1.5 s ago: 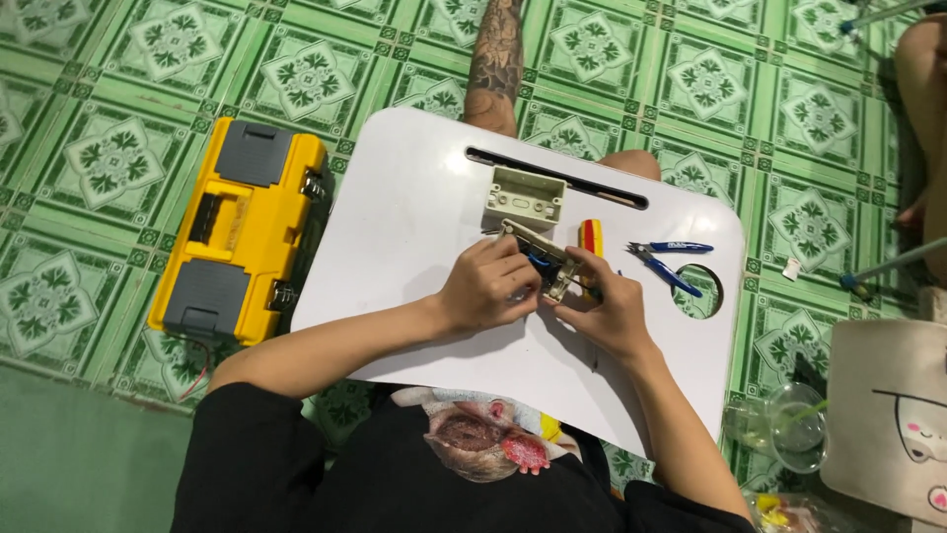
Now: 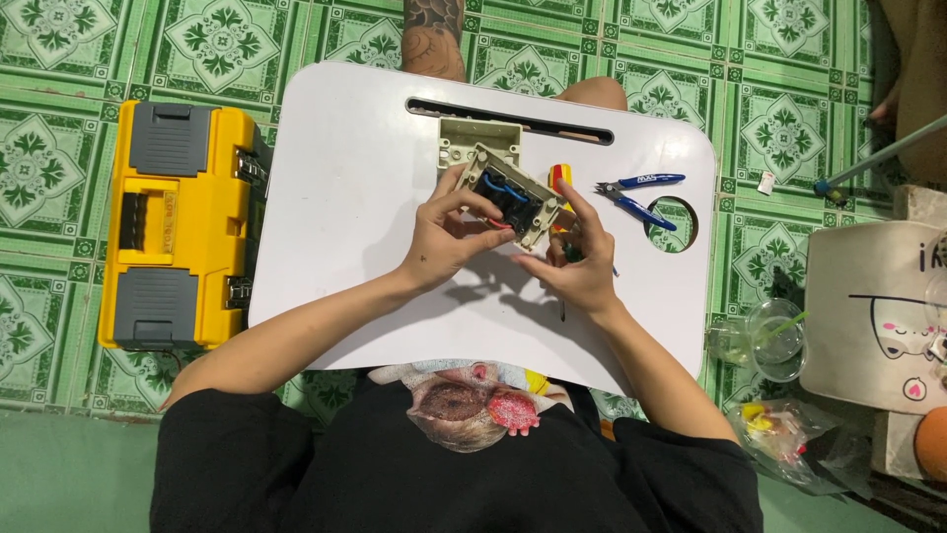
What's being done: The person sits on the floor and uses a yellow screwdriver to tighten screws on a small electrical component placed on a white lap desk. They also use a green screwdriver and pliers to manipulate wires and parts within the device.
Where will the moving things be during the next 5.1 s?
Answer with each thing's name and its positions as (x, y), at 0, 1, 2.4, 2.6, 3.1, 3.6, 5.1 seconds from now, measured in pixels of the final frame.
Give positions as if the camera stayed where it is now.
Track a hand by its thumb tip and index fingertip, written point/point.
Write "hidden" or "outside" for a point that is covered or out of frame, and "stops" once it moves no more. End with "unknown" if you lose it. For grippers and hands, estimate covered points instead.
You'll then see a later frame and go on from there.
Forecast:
beige socket faceplate with blue wires: (507, 197) (495, 180) (500, 197) (491, 191) stops
small green screwdriver: (574, 252) (569, 237) (564, 249) (571, 244) (558, 264) (553, 262) (553, 256)
left hand: (512, 235)/(501, 214) (495, 221)/(490, 211) (499, 229)/(495, 221) (491, 223)/(480, 214) (484, 217)/(482, 208) (492, 229)/(487, 217) (495, 231)/(492, 222)
right hand: (515, 254)/(564, 180) (552, 231)/(545, 227) (527, 246)/(532, 220) (562, 241)/(548, 228) (538, 251)/(530, 238) (531, 252)/(523, 241) (533, 242)/(530, 236)

